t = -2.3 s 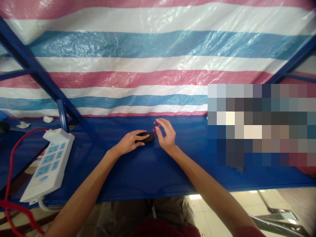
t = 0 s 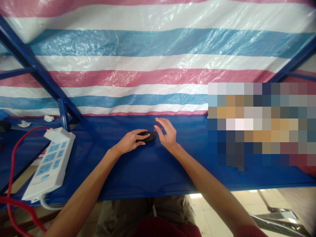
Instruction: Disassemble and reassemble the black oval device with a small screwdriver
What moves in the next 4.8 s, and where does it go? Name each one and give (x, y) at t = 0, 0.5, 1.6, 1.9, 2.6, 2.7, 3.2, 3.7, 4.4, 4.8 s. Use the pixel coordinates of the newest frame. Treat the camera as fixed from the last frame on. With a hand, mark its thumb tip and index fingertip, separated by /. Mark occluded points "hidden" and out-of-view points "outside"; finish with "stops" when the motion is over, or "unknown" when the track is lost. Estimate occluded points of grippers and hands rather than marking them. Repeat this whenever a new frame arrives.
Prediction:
small screwdriver with red and clear handle: (156, 128) (156, 127) (164, 132) (162, 134) hidden hidden hidden hidden hidden (162, 128)
left hand: (145, 143)/(150, 135) (145, 142)/(151, 135) (142, 143)/(152, 134) (143, 141)/(149, 133) (141, 132)/(146, 129) (142, 132)/(145, 129) (140, 136)/(141, 134) (142, 136)/(141, 137) (142, 135)/(142, 134) (143, 145)/(146, 131)
right hand: (158, 127)/(156, 120) (158, 128)/(156, 117) (163, 126)/(162, 119) (160, 128)/(161, 123) (149, 138)/(149, 130) (149, 137)/(149, 131) (148, 144)/(148, 134) stops

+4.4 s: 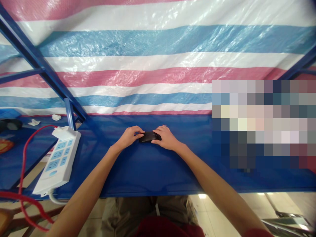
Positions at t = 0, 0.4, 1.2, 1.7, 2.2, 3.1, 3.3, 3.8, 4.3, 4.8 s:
black mouse top shell: (150, 136) (149, 136) (148, 131) (148, 129) (148, 128) (146, 125) stops
small green and orange circuit board: hidden hidden (147, 139) (147, 139) (147, 140) (150, 131) stops
left hand: (145, 135)/(145, 134) (146, 144)/(149, 130) (145, 133)/(147, 127) (142, 130)/(141, 122) (145, 142)/(144, 137) (149, 135)/(150, 126) stops
right hand: (152, 142)/(152, 134) (150, 143)/(150, 133) (153, 133)/(151, 124) (157, 132)/(152, 127) (157, 131)/(154, 127) (154, 131)/(152, 132) (155, 130)/(156, 138) (153, 133)/(152, 125) (153, 133)/(152, 126) (156, 131)/(153, 131)

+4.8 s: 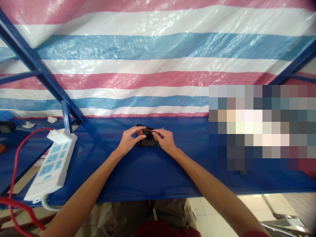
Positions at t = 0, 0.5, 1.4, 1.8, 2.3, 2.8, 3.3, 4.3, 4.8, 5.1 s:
black mouse top shell: (144, 128) (144, 128) (144, 128) (144, 128) (144, 128) (144, 128) (146, 131) (148, 134) (147, 138) (147, 138)
small green and orange circuit board: (148, 132) (148, 132) (148, 135) (147, 136) (145, 139) (145, 141) (145, 142) (146, 142) hidden hidden
left hand: (145, 135)/(145, 129) (142, 132)/(144, 127) (144, 138)/(145, 131) (143, 138)/(143, 134) (142, 141)/(142, 137) (142, 141)/(143, 136) (143, 141)/(143, 137) (143, 141)/(143, 128) (145, 147)/(147, 128) (145, 146)/(147, 128)
right hand: (154, 133)/(151, 133) (152, 135)/(155, 140) (151, 135)/(155, 142) (157, 129)/(155, 135) (158, 128)/(156, 134) (157, 130)/(155, 134) (155, 135)/(151, 134) (151, 138)/(151, 127) (151, 142)/(148, 132) (152, 142)/(147, 133)

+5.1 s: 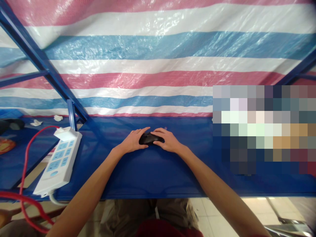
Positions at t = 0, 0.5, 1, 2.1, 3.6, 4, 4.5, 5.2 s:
small screwdriver with red and clear handle: (165, 129) (165, 129) (165, 129) (162, 139) (163, 126) (161, 128) (160, 129) (164, 127)
left hand: (148, 146)/(149, 128) (148, 146)/(150, 128) (148, 146)/(150, 130) (149, 144)/(152, 134) (151, 138)/(151, 131) (150, 135)/(149, 136) (149, 135)/(149, 136) (150, 139)/(152, 132)
right hand: (154, 142)/(150, 133) (152, 144)/(148, 136) (152, 143)/(147, 135) (158, 131)/(156, 129) (168, 123)/(175, 120) (166, 125)/(173, 121) (164, 127)/(170, 123) (169, 126)/(172, 118)

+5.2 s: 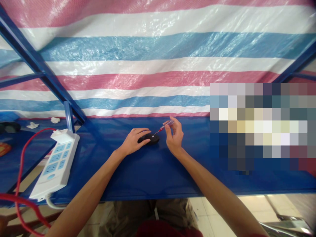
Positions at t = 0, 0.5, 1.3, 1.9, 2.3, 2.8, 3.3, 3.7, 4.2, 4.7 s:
left hand: (149, 140)/(151, 133) (151, 147)/(155, 138) stops
right hand: (167, 127)/(170, 118) (165, 128)/(165, 117) (164, 130)/(162, 123) stops

